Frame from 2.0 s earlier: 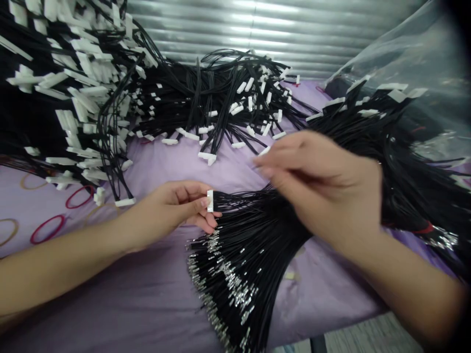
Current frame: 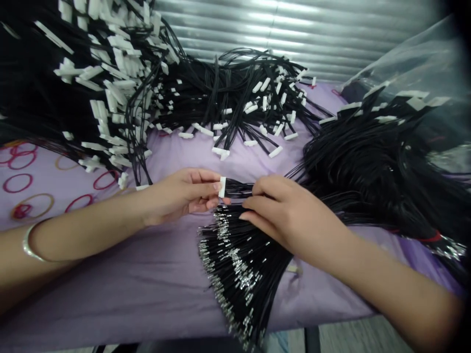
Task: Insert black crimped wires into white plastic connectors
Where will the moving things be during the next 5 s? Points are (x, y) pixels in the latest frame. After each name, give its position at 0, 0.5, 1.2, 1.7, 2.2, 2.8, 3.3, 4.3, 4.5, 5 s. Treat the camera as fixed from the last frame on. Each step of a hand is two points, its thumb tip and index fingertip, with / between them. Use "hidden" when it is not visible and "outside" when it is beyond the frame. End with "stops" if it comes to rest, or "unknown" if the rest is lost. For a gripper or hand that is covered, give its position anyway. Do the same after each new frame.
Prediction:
right hand: (243, 211)/(246, 209) (253, 194)/(248, 197) (239, 186)/(242, 194) (240, 193)/(241, 194) (241, 191)/(240, 192) (237, 192)/(239, 196) (242, 192)/(239, 196) (242, 192)/(245, 196) (243, 192)/(249, 202) (239, 195)/(251, 210)

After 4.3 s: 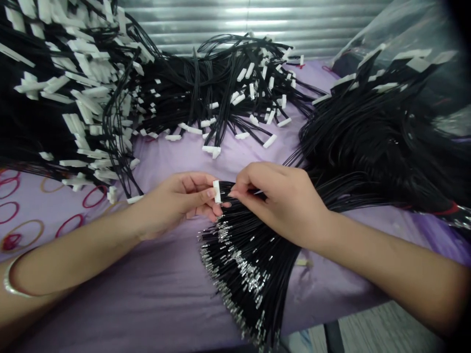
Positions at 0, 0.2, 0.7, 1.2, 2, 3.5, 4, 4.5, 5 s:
white connector with black wires: (217, 191) (218, 192) (215, 194) (214, 189) (223, 199) outside outside (460, 25) (460, 25)
left hand: (223, 194)/(226, 194) (221, 195)/(225, 197) (222, 195)/(224, 196) (220, 191)/(224, 188) (228, 202)/(225, 190) (350, 196)/(305, 152) outside/(469, 53) (430, 126)/(395, 88) (341, 235)/(332, 153)
right hand: (239, 191)/(242, 195) (239, 191)/(247, 201) (235, 195)/(250, 210) (236, 207)/(238, 201) (303, 144)/(293, 147) unknown

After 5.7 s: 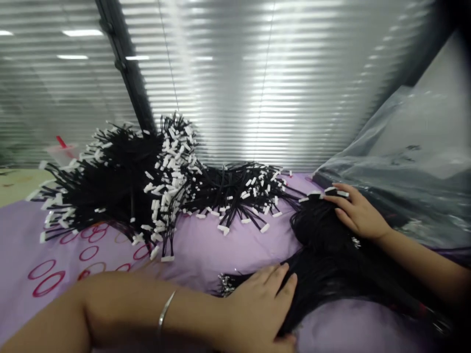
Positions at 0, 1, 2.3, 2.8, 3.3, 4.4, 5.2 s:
white connector with black wires: hidden hidden (214, 231) (224, 242) (225, 248) (233, 260) (232, 263)
left hand: (302, 347)/(298, 278) (214, 347)/(239, 330) (225, 237)/(228, 238) (227, 237)/(232, 241) (233, 254)/(233, 253) (238, 263)/(240, 262) (237, 264)/(239, 268)
right hand: (333, 209)/(325, 198) (190, 164)/(194, 162) (249, 223)/(248, 221) (252, 259)/(252, 262) (244, 298)/(244, 301) (250, 267)/(249, 270) (253, 262)/(249, 265)

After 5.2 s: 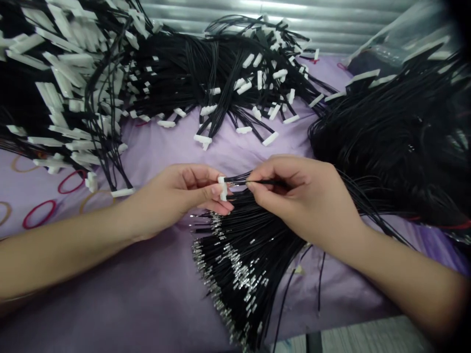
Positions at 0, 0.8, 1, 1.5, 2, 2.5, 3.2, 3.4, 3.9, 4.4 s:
right hand: (257, 186)/(250, 190) (255, 188)/(247, 192) (255, 189)/(245, 190) (244, 190)/(241, 197) (254, 189)/(251, 193) (254, 187)/(252, 192) (256, 184)/(254, 191) (255, 184)/(253, 191) (254, 190)/(251, 196) (248, 189)/(247, 192)

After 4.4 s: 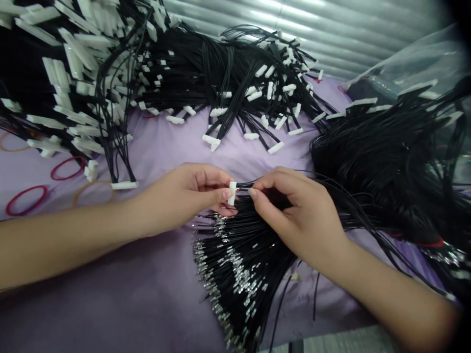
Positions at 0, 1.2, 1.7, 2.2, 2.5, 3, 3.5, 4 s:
white connector with black wires: (233, 193) (230, 180) (230, 183) (230, 185) (229, 190) (229, 187) (231, 193) (227, 175)
left hand: (242, 195)/(246, 197) (237, 181)/(240, 184) (237, 186)/(239, 186) (239, 189)/(237, 184) (237, 191)/(236, 188) (236, 189)/(239, 190) (238, 196)/(238, 197) (231, 177)/(232, 173)
right hand: (256, 194)/(255, 197) (248, 209)/(247, 203) (259, 196)/(262, 174) (258, 190)/(254, 189) (258, 187)/(253, 188) (259, 194)/(253, 194) (251, 195)/(247, 195) (249, 213)/(248, 215)

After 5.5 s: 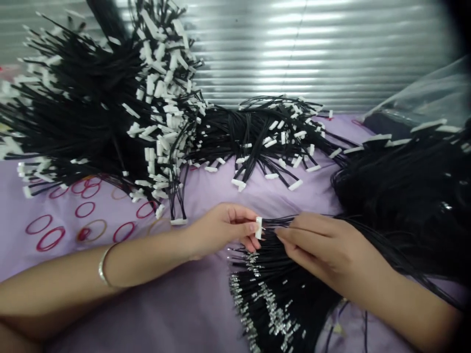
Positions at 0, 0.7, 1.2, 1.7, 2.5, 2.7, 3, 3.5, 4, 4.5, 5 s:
white connector with black wires: (258, 227) (259, 228) (259, 219) (257, 215) (259, 222) (259, 222) (261, 225) (262, 227) stops
left hand: (266, 227)/(264, 234) (266, 228)/(267, 234) (264, 221)/(265, 222) (261, 217)/(262, 215) (264, 224)/(265, 222) (265, 224)/(264, 225) (266, 228)/(267, 228) (266, 230)/(268, 227) (268, 231)/(270, 229) stops
right hand: (286, 241)/(278, 241) (282, 233)/(275, 234) (286, 235)/(278, 223) (280, 241)/(275, 243) (284, 236)/(284, 242) (283, 236)/(286, 242) (284, 235)/(284, 241) (285, 238)/(286, 247) stops

